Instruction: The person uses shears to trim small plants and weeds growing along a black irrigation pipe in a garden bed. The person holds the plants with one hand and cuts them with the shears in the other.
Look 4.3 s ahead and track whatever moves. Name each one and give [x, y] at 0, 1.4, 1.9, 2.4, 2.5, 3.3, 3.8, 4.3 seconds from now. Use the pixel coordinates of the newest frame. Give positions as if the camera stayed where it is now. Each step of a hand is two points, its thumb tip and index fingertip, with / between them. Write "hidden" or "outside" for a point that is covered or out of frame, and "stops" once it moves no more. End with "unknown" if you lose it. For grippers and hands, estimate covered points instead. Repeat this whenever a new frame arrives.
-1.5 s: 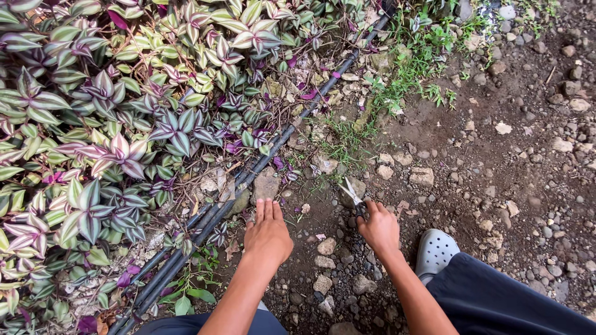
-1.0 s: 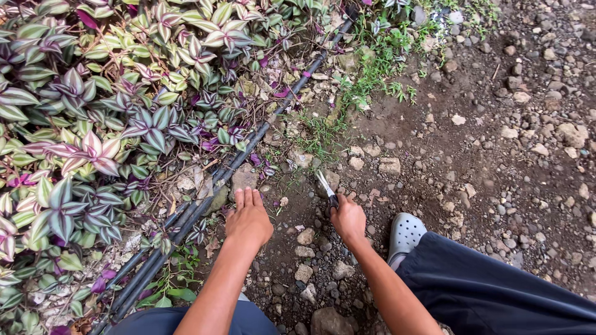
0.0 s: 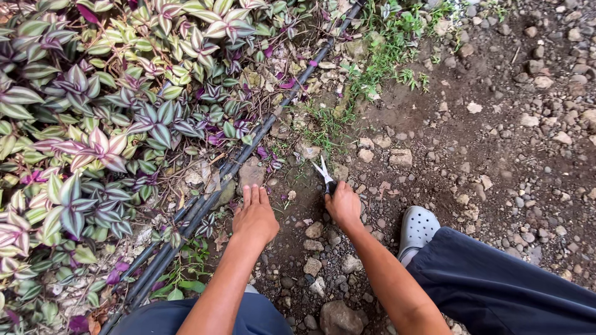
black-handled scissors: [328, 181] [336, 184] [320, 190] [318, 199] [318, 198] [282, 227] [278, 237] [259, 259]
right hand: [328, 195]/[341, 188] [344, 198]/[345, 189] [327, 205]/[329, 194] [322, 212]/[326, 201] [324, 211]/[325, 202] [286, 246]/[297, 227] [279, 247]/[279, 243] [260, 269]/[260, 263]

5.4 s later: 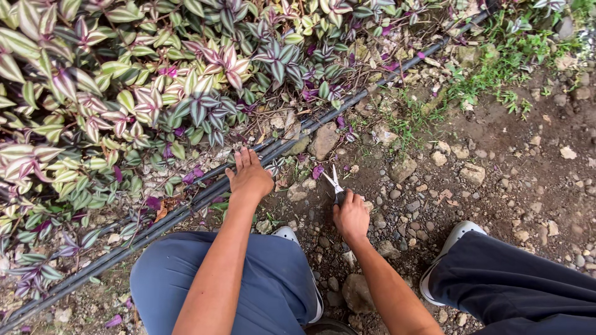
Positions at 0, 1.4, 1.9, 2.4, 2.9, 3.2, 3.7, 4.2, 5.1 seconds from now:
black-handled scissors: [338, 190] [463, 150] [462, 181] [446, 159] [418, 143] [431, 150] [412, 143] [419, 145] [400, 138]
left hand: [268, 171]/[249, 149] [350, 119]/[344, 78] [375, 152]/[375, 120] [382, 125]/[380, 94] [374, 131]/[371, 103] [370, 129]/[366, 101] [372, 131]/[369, 103] [382, 131]/[378, 104] [375, 135]/[371, 110]
right hand: [336, 207]/[350, 190] [469, 166]/[477, 166] [467, 184]/[464, 182] [455, 172]/[461, 166] [425, 159]/[431, 145] [441, 163]/[443, 148] [423, 153]/[424, 147] [425, 159]/[431, 143] [407, 148]/[408, 137]

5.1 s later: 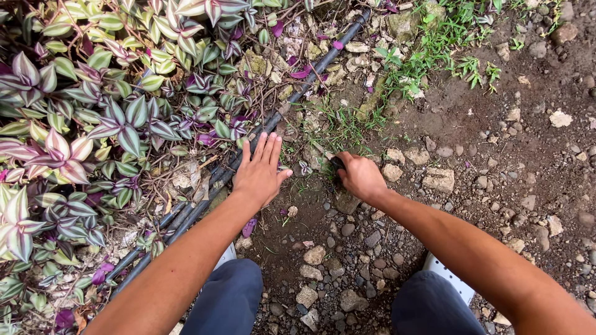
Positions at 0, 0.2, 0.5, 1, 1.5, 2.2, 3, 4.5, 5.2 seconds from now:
black-handled scissors: [331, 157] [338, 166] [351, 160] [392, 155] [387, 158] [402, 149] [365, 136] [336, 129] [364, 142]
left hand: [290, 169]/[278, 137] [288, 169]/[275, 138] [289, 168]/[275, 138] [298, 168]/[285, 136] [305, 163]/[294, 129] [311, 163]/[298, 128] [306, 163]/[295, 128] [293, 164]/[280, 129] [301, 166]/[288, 132]
right hand: [341, 170]/[340, 154] [348, 178]/[344, 163] [356, 175]/[364, 152] [397, 178]/[412, 160] [402, 171]/[402, 158] [415, 165]/[416, 151] [369, 153]/[380, 131] [348, 143]/[345, 130] [379, 155]/[377, 142]

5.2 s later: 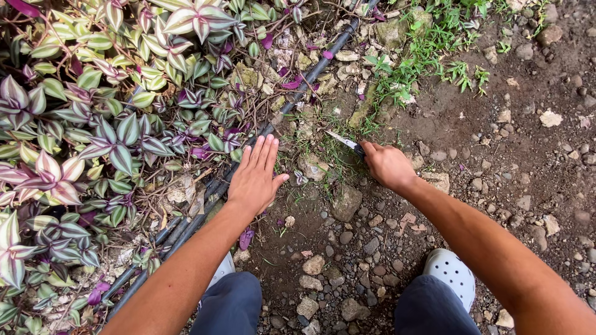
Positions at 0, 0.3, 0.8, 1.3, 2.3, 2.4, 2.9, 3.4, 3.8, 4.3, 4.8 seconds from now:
black-handled scissors: [353, 145] [365, 157] [364, 150] [365, 150] [370, 181] [371, 178] [382, 152] [389, 155] [358, 174] [365, 146] [367, 153]
left hand: [288, 173]/[274, 139] [287, 173]/[272, 140] [286, 174]/[271, 141] [288, 174]/[274, 141] [288, 175]/[274, 142] [290, 175]/[275, 142] [292, 175]/[278, 143] [292, 176]/[280, 146] [322, 189]/[309, 168] [306, 182]/[291, 162] [304, 181]/[290, 159]
right hand: [369, 158]/[366, 144] [370, 167]/[369, 167] [371, 155]/[368, 158] [372, 155]/[367, 155] [379, 185]/[383, 185] [378, 181]/[389, 182] [392, 169]/[402, 144] [400, 170]/[401, 156] [359, 186]/[356, 186] [373, 162]/[383, 149] [375, 172]/[386, 147]

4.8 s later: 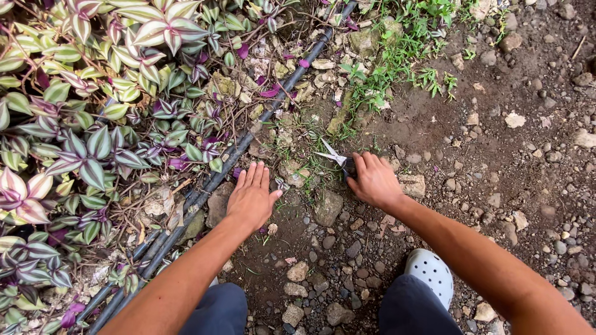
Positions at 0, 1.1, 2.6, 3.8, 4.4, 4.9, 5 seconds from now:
black-handled scissors: [341, 160] [359, 158] [378, 151] [388, 154] [368, 164] [347, 162] [344, 163]
right hand: [350, 178]/[359, 153] [371, 174]/[375, 156] [386, 168]/[395, 148] [398, 172]/[403, 152] [381, 177]/[381, 163] [359, 178]/[361, 159] [358, 174]/[358, 159]

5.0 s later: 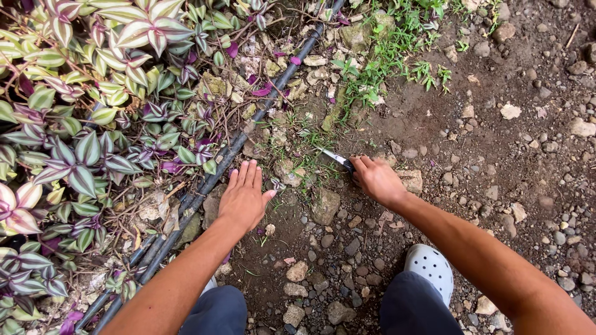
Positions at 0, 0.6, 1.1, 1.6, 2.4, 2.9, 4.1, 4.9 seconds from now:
black-handled scissors: [342, 161] [333, 151] [329, 153] [348, 161] [344, 159] [348, 179] [327, 164] [341, 172]
right hand: [355, 172]/[355, 157] [345, 163]/[344, 146] [340, 168]/[342, 147] [359, 177]/[363, 155] [356, 176]/[360, 157] [361, 191]/[358, 171] [341, 176]/[338, 164] [354, 188]/[353, 164]

